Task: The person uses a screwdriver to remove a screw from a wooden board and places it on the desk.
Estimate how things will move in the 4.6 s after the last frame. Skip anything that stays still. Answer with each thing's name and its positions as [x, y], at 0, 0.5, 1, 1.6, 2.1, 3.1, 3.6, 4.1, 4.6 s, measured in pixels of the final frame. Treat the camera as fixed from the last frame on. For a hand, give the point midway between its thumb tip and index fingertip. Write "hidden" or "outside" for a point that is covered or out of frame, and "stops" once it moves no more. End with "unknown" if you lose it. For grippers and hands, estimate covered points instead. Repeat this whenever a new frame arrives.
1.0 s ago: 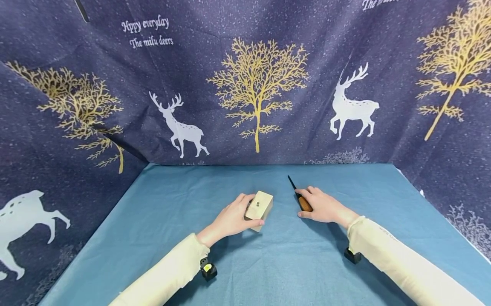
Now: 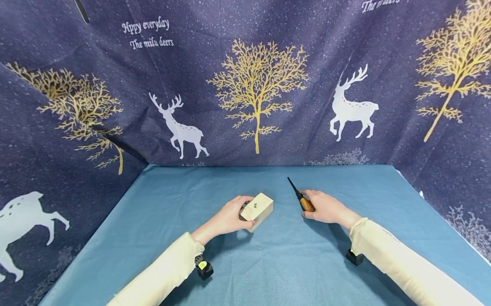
pale wooden block: [257, 212] [256, 212] [258, 215] [260, 216] [264, 218] [270, 227] stops
orange-handled screwdriver: [303, 201] [307, 196] [307, 189] [304, 183] [304, 178] [292, 178] [286, 186] [285, 186] [280, 190]
small metal screw: [255, 205] [255, 206] [256, 208] [258, 210] [262, 212] [268, 220] stops
left hand: [254, 211] [251, 212] [251, 214] [251, 218] [255, 218] [261, 227] stops
right hand: [301, 203] [309, 201] [309, 193] [304, 183] [304, 172] [295, 164] [288, 172] [287, 170] [280, 176]

